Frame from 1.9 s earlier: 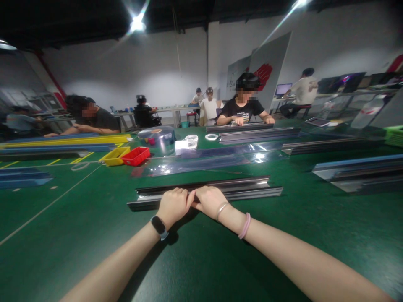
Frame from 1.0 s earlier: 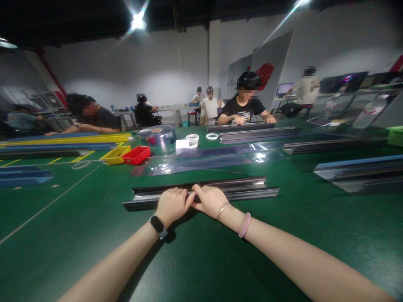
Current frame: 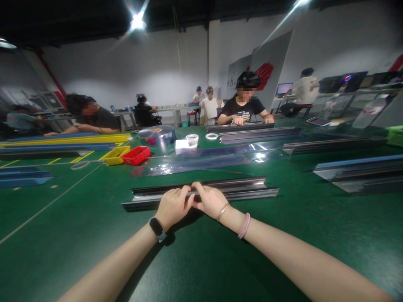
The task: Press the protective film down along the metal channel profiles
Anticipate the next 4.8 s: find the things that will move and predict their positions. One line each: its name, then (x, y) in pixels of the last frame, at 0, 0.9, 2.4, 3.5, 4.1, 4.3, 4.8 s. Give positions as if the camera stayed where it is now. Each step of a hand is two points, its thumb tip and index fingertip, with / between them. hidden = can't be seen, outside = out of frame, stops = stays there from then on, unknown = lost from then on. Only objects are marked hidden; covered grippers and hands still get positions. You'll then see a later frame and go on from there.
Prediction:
black metal channel profile with protective film: (201, 193) (199, 193) (193, 193) (191, 194) (188, 193) stops
right hand: (193, 201)/(194, 188) (194, 202)/(203, 196) (192, 204)/(204, 196) (193, 202)/(199, 199) (189, 206)/(199, 195) stops

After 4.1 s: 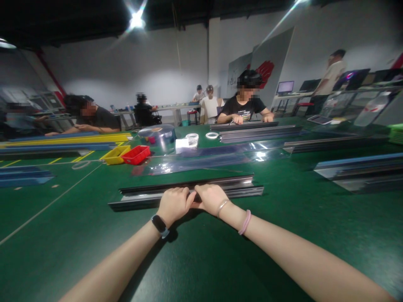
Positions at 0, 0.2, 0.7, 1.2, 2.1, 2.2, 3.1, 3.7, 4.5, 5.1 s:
left hand: (193, 194)/(187, 198) (195, 196)/(190, 197) (194, 194)/(186, 197) (195, 196)/(189, 196) (195, 195)/(192, 190) (195, 196)/(193, 190) (195, 196)/(191, 191) (196, 197)/(192, 194) (195, 194)/(186, 198) (196, 195)/(189, 197)
right hand: (189, 205)/(199, 194) (190, 203)/(199, 195) (190, 201)/(201, 194) (193, 201)/(198, 189) (192, 199)/(193, 185) (192, 199)/(194, 185) (195, 199)/(194, 187) (195, 200)/(194, 182) (192, 199)/(198, 187) (195, 197)/(198, 186)

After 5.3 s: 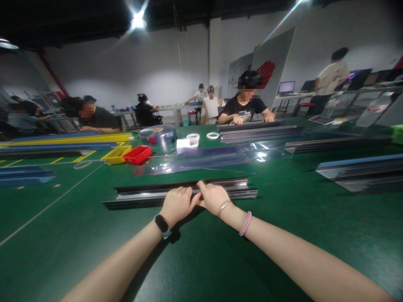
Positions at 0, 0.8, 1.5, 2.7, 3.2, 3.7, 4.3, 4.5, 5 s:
right hand: (197, 198)/(200, 187) (195, 204)/(196, 186) (195, 203)/(195, 185) (194, 202)/(195, 187) (198, 199)/(196, 191) (195, 201)/(198, 190) (197, 200)/(202, 195) stops

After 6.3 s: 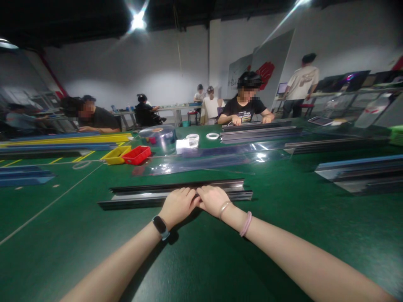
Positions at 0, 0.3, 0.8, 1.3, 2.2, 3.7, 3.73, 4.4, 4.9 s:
black metal channel profile with protective film: (177, 194) (178, 194) (173, 194) (173, 194) (170, 193) (165, 196) stops

